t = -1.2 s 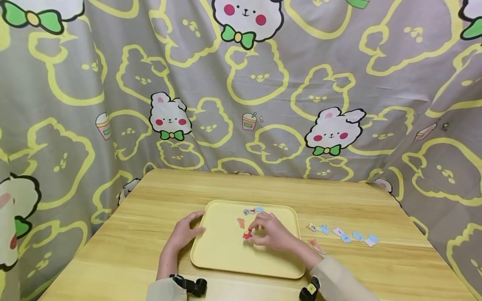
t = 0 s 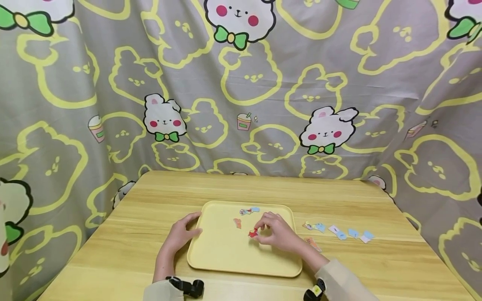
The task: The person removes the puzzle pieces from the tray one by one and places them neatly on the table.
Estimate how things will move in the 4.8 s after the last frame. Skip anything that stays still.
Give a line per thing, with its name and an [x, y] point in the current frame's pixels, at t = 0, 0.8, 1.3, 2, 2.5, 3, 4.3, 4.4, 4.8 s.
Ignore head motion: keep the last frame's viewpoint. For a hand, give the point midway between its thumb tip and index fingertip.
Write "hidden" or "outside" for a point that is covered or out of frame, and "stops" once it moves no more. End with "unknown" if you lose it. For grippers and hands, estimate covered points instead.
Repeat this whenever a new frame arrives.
red puzzle piece: [253, 234] [264, 233] [274, 233] [288, 233] [300, 234] [308, 236] [332, 243] stops
right hand: [255, 236] [266, 236] [277, 236] [291, 237] [302, 237] [311, 240] [336, 247] stops

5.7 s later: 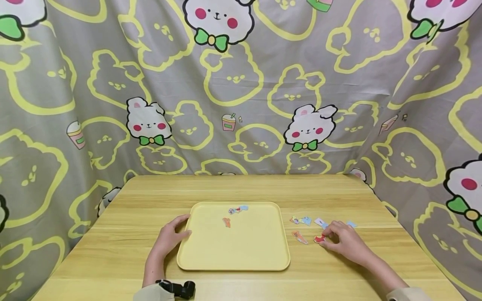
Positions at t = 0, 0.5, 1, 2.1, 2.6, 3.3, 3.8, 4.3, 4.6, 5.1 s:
right hand: [323, 243] [323, 243] [323, 242] [302, 230] [285, 226] [265, 223] [253, 222] [239, 222] [233, 223] [229, 226]

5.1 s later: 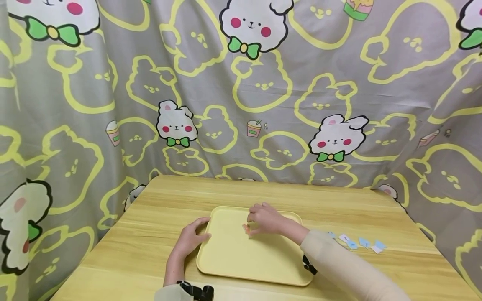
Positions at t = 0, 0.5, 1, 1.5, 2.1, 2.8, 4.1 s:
small orange puzzle piece: [246, 229] [246, 229] [245, 229] [245, 222] [247, 215] [252, 213] [275, 222]
right hand: [250, 232] [247, 232] [246, 231] [246, 226] [248, 218] [252, 218] [275, 227]

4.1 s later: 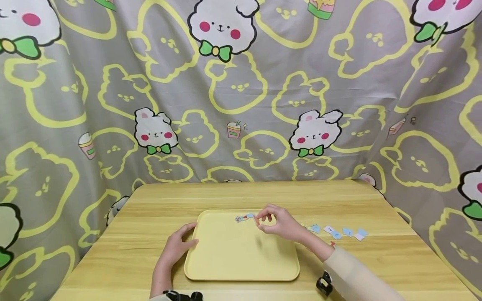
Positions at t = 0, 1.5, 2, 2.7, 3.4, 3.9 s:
small orange puzzle piece: [258, 221] [280, 225] [288, 228] [302, 231] [318, 235] [328, 240]
right hand: [258, 226] [281, 230] [290, 232] [303, 236] [319, 240] [331, 245]

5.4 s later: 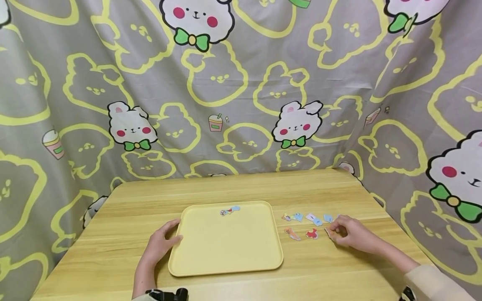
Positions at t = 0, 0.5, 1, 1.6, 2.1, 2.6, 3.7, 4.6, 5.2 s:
right hand: [333, 237] [332, 239] [332, 238] [319, 228] [293, 223] [271, 217] [239, 214] [229, 218] [230, 220]

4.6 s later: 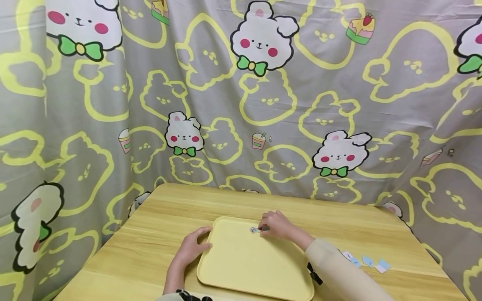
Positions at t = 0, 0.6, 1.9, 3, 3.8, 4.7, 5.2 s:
long blue cartoon puzzle piece: [259, 229] [260, 231] [265, 229] [278, 232] [291, 234] [312, 240] [329, 247]
right hand: [260, 235] [261, 236] [266, 234] [279, 239] [293, 241] [314, 248] [330, 252]

